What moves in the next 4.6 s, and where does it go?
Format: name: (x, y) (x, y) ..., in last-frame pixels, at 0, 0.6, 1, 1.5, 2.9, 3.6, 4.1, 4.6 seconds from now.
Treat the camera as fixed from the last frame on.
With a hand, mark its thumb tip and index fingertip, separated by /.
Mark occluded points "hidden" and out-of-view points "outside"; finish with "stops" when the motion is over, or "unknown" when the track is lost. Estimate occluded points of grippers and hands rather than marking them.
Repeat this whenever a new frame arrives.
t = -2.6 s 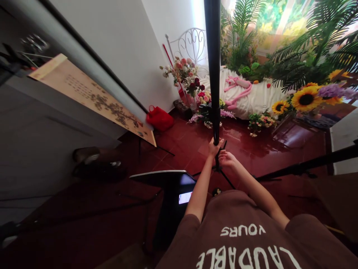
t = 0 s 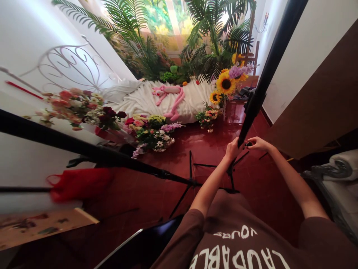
black light stand: (120, 160) (120, 160) (120, 160) (120, 160) (120, 160) (120, 160) (87, 158) (85, 153)
black light stand: (251, 116) (249, 117) (250, 119) (249, 119) (247, 120) (243, 138) stops
left hand: (244, 143)/(243, 141) (245, 142)/(243, 141) (245, 142)/(242, 140) (242, 145)/(241, 141) (244, 143)/(241, 140) (177, 182)/(178, 184) (151, 173)/(159, 166) (152, 171)/(159, 168)
right hand: (246, 149)/(249, 148) (252, 116)/(267, 86) (250, 94)/(251, 82) (240, 123)/(241, 117) (248, 139)/(245, 139) (242, 154)/(243, 156) (189, 166)/(192, 166) (163, 172)/(171, 180)

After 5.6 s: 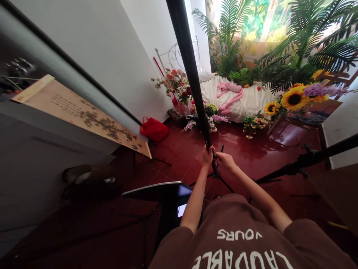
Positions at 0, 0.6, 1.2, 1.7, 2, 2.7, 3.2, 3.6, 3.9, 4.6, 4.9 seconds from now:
black light stand: (201, 114) (200, 117) (203, 120) (204, 121) (204, 123) (205, 126) (205, 125) (205, 125) (206, 128) stops
black light stand: (302, 162) (302, 162) (302, 162) (302, 162) (302, 162) (302, 162) (302, 162) (302, 162) (302, 162) (325, 145) (320, 144)
right hand: (214, 160)/(218, 160) (189, 120)/(197, 101) (202, 142)/(207, 136) (208, 147)/(209, 137) (216, 158)/(217, 151) (218, 156)/(218, 153) (215, 154)/(211, 154) (226, 164)/(226, 162) (258, 180)/(259, 176) (307, 175)/(310, 184) (305, 172)/(310, 179)

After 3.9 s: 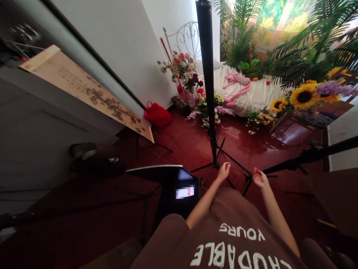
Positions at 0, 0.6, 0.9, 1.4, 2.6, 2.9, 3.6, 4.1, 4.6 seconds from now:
black light stand: (302, 159) (334, 144) (331, 143) (332, 143) (342, 143) (342, 143) (333, 143) (335, 145) (336, 143)
left hand: (230, 165)/(231, 164) (296, 167)/(294, 159) (304, 166)/(299, 161) (306, 166)/(299, 161) (301, 164)/(299, 160) (309, 165)/(299, 161) (306, 163)/(297, 163) stops
right hand: (256, 172)/(258, 168) (306, 171)/(307, 180) (305, 168)/(309, 176) (304, 166)/(309, 173) (336, 125)/(331, 133) (341, 122)/(335, 128) (323, 160)/(331, 152) (305, 174)/(307, 169) (304, 167)/(307, 175)

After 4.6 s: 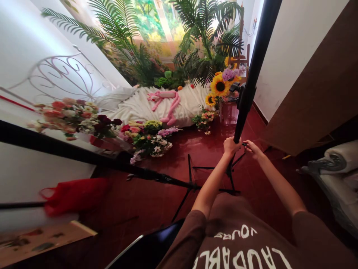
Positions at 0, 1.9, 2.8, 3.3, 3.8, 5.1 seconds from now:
black light stand: (123, 167) (106, 165) (108, 162) (99, 166) (107, 165) (101, 156)
black light stand: (243, 116) (228, 147) stops
left hand: (241, 139)/(237, 142) (159, 176)/(159, 175) (159, 176)/(159, 174) (159, 177)/(158, 174) (159, 177)/(156, 173) (155, 165)/(153, 176)
right hand: (243, 142)/(247, 147) (180, 179)/(180, 182) unknown

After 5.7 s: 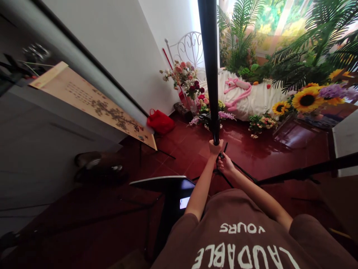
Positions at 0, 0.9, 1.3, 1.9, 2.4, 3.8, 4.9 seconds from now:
black light stand: (214, 114) (216, 118) (210, 126) stops
black light stand: (305, 173) (305, 173) (305, 173) outside (353, 152) (356, 155) (336, 154)
left hand: (224, 139)/(219, 145) (218, 156)/(216, 152) (245, 166)/(245, 164) (338, 175)/(329, 170) (332, 169)/(317, 172) (329, 170)/(317, 172) (313, 179)/(310, 170)

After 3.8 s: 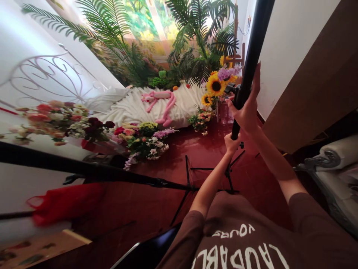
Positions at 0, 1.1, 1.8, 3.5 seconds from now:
black light stand: (238, 118) (238, 120) (237, 122) (236, 131)
left hand: (240, 134)/(236, 140) (238, 146)/(234, 140) (240, 145)/(235, 141) (159, 189)/(163, 188)
right hand: (228, 102)/(242, 77) (233, 142)/(236, 130) (243, 143)/(241, 140) (238, 167)/(238, 168)

